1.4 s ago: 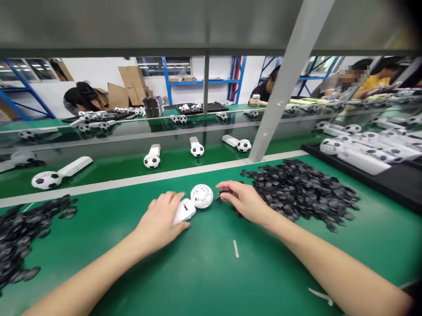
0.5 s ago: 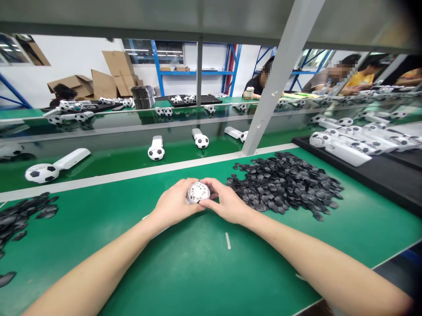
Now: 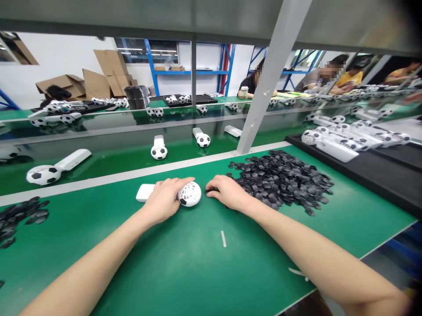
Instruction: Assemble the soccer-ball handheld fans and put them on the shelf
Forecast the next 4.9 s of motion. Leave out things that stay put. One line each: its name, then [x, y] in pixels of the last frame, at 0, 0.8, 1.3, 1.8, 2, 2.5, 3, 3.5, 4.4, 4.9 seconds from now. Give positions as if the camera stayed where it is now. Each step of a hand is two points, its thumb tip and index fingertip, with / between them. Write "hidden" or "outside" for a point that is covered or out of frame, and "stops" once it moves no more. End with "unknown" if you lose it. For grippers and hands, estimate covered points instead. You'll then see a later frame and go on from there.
white soccer-ball handheld fan: [181, 194] [183, 193] [183, 191] [184, 190] [186, 190] stops
black plastic patch: [207, 191] [199, 198] [194, 198] [190, 201] [186, 204] [181, 204] hidden hidden hidden hidden
black plastic patch: hidden hidden hidden hidden [212, 193] [199, 198] [196, 199] stops
left hand: [174, 198]/[193, 179] [184, 206]/[196, 180] [199, 202]/[195, 183] [197, 207]/[194, 184] [194, 211]/[197, 184] [193, 214]/[203, 191] [200, 206]/[202, 190] stops
right hand: [209, 194]/[207, 192] [202, 199]/[199, 202] [195, 199]/[199, 196] [212, 193]/[210, 190] [213, 194]/[212, 196] [202, 199]/[199, 201] [197, 200]/[201, 199] [195, 205]/[201, 203] [195, 201]/[201, 199] [199, 202]/[195, 203]

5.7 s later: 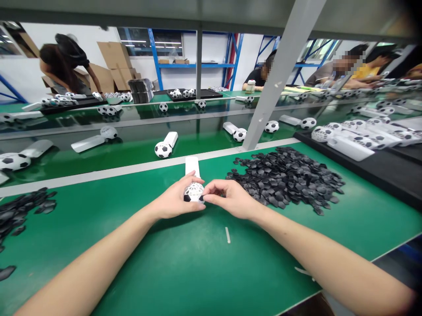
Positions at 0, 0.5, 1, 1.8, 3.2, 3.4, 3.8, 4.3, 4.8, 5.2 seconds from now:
white soccer-ball handheld fan: [193, 186] [196, 188] [195, 186] [196, 191] [178, 143] stops
white soccer-ball handheld fan: [97, 140] [97, 140] [97, 140] [97, 140] [146, 129] [147, 129] [176, 182] [194, 194] stops
black plastic patch: hidden hidden hidden hidden hidden hidden [222, 177] [209, 189] [202, 195] [200, 200]
left hand: [204, 208]/[205, 185] [201, 204]/[205, 188] [202, 205]/[201, 185] [200, 207]/[202, 189] [146, 132]/[140, 129] [145, 137]/[140, 135] [164, 194]/[159, 188] [197, 200]/[199, 172] [197, 202]/[199, 174] [203, 205]/[198, 172]
right hand: [205, 198]/[204, 198] [207, 183]/[210, 186] [238, 167]/[233, 168] [199, 200]/[196, 203] unknown

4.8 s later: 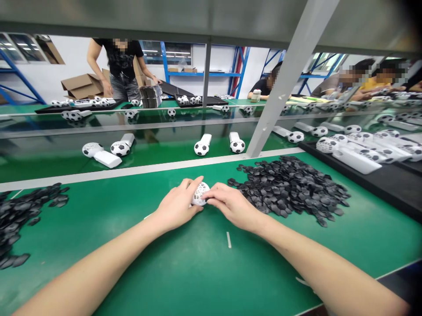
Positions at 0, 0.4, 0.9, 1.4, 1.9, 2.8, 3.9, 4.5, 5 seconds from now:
black plastic patch: [205, 198] [203, 203] [201, 202] [190, 202] [189, 201] hidden hidden hidden hidden
black plastic patch: hidden hidden hidden hidden hidden hidden [212, 197] [203, 202] [201, 205]
left hand: [200, 205]/[203, 178] [206, 208]/[203, 176] [207, 207]/[202, 184] [184, 199]/[203, 183] [198, 211]/[203, 180] [205, 212]/[205, 187] [195, 213]/[209, 189] [205, 207]/[208, 189] [204, 210]/[206, 189]
right hand: [210, 200]/[203, 200] [208, 203]/[205, 205] [206, 202]/[208, 194] [215, 196]/[213, 196] [210, 199]/[201, 203] [210, 186]/[212, 181] [215, 196]/[211, 198] [204, 204]/[209, 202] [202, 207]/[208, 202]

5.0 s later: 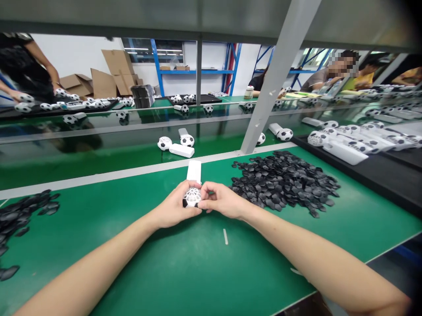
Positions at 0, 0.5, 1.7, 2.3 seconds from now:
left hand: [200, 208]/[202, 188] [201, 206]/[203, 190] [187, 206]/[196, 187] [192, 205]/[197, 192]
right hand: [197, 206]/[204, 200] [197, 202]/[204, 198] [207, 196]/[203, 197] [194, 204]/[198, 201]

